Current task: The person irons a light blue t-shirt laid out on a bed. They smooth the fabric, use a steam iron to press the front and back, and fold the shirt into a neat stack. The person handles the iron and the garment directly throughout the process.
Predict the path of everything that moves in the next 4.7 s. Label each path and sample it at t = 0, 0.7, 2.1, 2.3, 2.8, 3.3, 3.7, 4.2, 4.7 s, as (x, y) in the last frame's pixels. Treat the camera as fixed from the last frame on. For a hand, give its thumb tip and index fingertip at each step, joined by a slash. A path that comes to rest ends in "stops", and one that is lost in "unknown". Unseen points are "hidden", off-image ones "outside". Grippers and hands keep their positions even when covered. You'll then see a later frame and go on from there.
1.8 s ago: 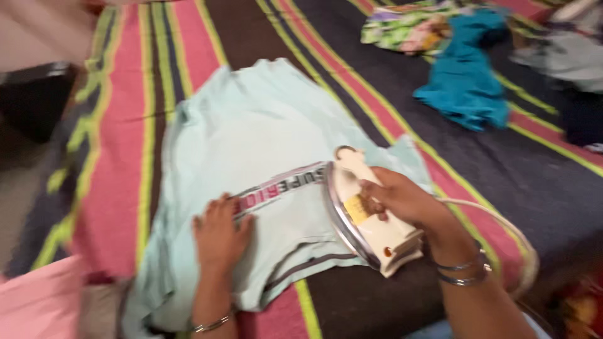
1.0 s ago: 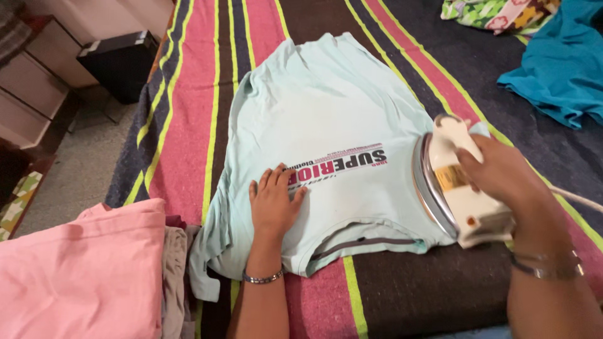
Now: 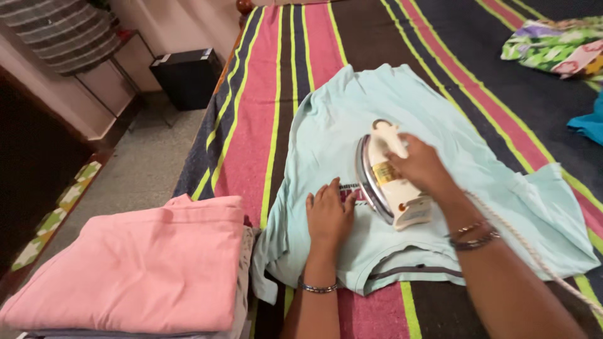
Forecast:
light blue t-shirt: (396, 184) (396, 184) (398, 181) (407, 182) (402, 175) (398, 177) (393, 176) (388, 170) (389, 176)
cream electric iron: (391, 177) (433, 145) (390, 160) (387, 173) (391, 194) (457, 145) outside outside outside
left hand: (354, 192)/(336, 177) (358, 198)/(342, 180) (281, 156)/(273, 163) (284, 157)/(275, 163) stops
right hand: (384, 155)/(397, 135) (436, 147)/(450, 115) (396, 163)/(406, 136) (398, 174)/(398, 145) (406, 193)/(391, 162) (461, 149)/(475, 124) (595, 119)/outside outside (593, 162)/outside

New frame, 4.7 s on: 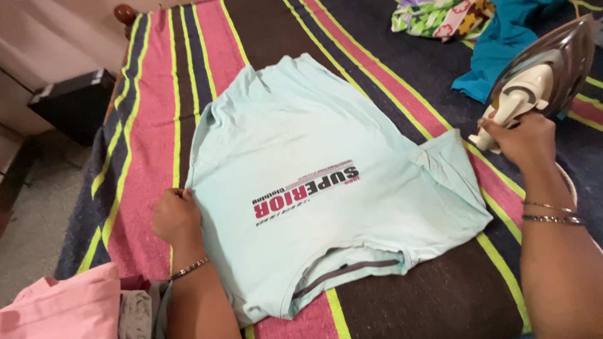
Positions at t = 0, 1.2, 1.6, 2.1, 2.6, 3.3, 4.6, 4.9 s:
light blue t-shirt: (303, 184) (305, 182) (305, 183) (306, 180) (311, 182) (322, 185) (325, 183) (340, 140)
cream electric iron: (532, 85) (502, 126) stops
left hand: (187, 192)/(182, 198) (186, 189)/(181, 196) (186, 189)/(180, 196) (191, 188)/(183, 193) (181, 182)/(174, 184) (194, 211)/(182, 217) (149, 170)/(143, 167) (16, 145)/outside
right hand: (482, 123)/(501, 119) (443, 175)/(448, 146) (502, 172)/(501, 145) (399, 104)/(406, 108) (399, 111)/(403, 125) (408, 136)/(423, 140) (457, 73)/(449, 71) (514, 43)/(504, 38)

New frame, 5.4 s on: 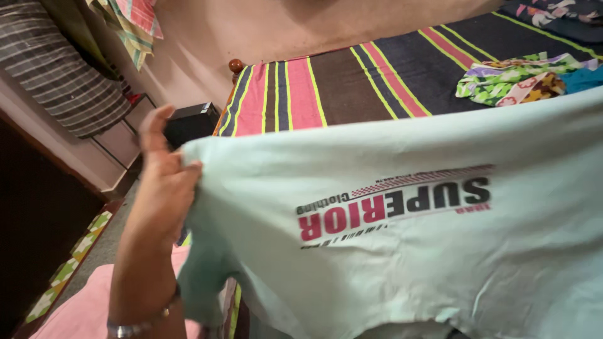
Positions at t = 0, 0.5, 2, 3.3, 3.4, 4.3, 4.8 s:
light blue t-shirt: (396, 212) (372, 150) (400, 225) (385, 204) (392, 213) (378, 214) (376, 212)
left hand: (203, 164)/(172, 104) (203, 121)/(207, 105) (155, 162)/(158, 141) (275, 265)/(276, 264) (282, 274)/(283, 276) (259, 192)/(248, 192) (273, 183)/(263, 183)
right hand: (534, 132)/(528, 130) (508, 200)/(509, 200) (524, 148)/(532, 148) (528, 247)/(531, 245) (538, 256)/(539, 255) (464, 162)/(467, 158) (467, 161)/(466, 150)

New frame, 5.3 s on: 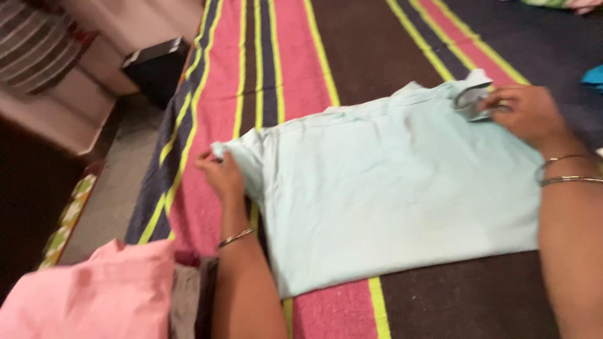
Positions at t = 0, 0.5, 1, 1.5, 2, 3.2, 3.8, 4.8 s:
cream electric iron: outside outside outside outside outside outside (457, 212) (452, 198)
left hand: (226, 151)/(208, 151) (196, 174)/(180, 164) (276, 166)/(268, 150) (261, 164)/(260, 148) (265, 161)/(261, 148) (273, 161)/(267, 144) (313, 185)/(301, 162) (312, 183)/(300, 163)
right hand: (493, 114)/(484, 106) (546, 93)/(561, 75) (447, 126)/(450, 108) (413, 140)/(407, 118) (474, 96)/(503, 68) outside (462, 193)/(456, 195) (449, 180)/(452, 140)

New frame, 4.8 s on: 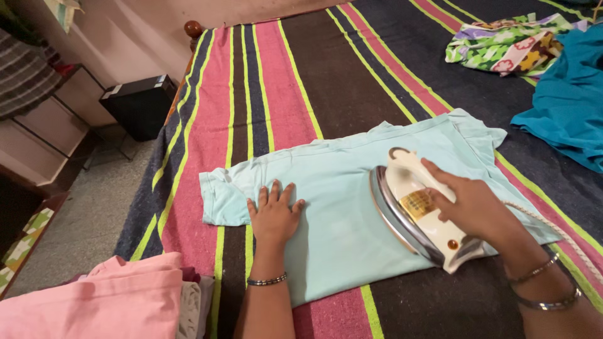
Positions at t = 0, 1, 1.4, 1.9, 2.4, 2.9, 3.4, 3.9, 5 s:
cream electric iron: (424, 209) (431, 200) (459, 194) (535, 204) (412, 211) (369, 192) (408, 164) (428, 151) (471, 227)
left hand: (302, 202)/(290, 184) (299, 200)/(286, 183) (298, 201)/(287, 184) (295, 201)/(285, 187) (293, 200)/(279, 184) (293, 199)/(278, 183) (293, 202)/(278, 186) (292, 199)/(277, 183) (269, 222)/(250, 194)
right hand: (421, 193)/(421, 160) (449, 176)/(449, 142) (472, 167)/(476, 133) (555, 180)/(564, 146) (445, 178)/(452, 146) (401, 168)/(402, 140) (433, 142)/(438, 114) (449, 133)/(457, 107) (502, 200)/(515, 169)

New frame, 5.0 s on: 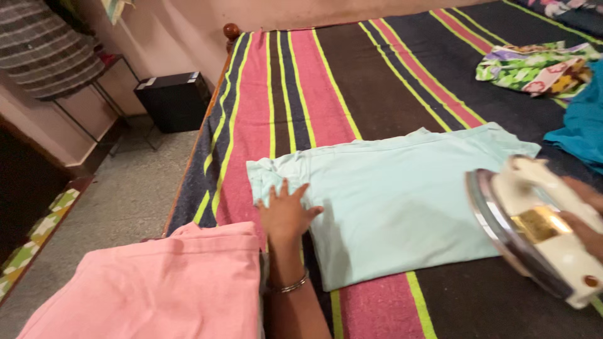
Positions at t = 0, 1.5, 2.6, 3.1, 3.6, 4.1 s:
light blue t-shirt: (400, 202) (417, 200) (425, 205) stops
cream electric iron: (535, 229) (458, 279) (424, 306) (402, 196) (388, 170) (358, 181)
left hand: (321, 212)/(303, 184) (315, 220)/(300, 207) (308, 185)/(303, 180) (323, 196)/(313, 184) (318, 193)/(309, 181) (304, 179)/(299, 178)
right hand: (548, 216)/(561, 189) (476, 266)/(464, 229) (444, 295)/(416, 265) (411, 180)/(415, 155) (389, 152)/(396, 134) (358, 164)/(360, 142)

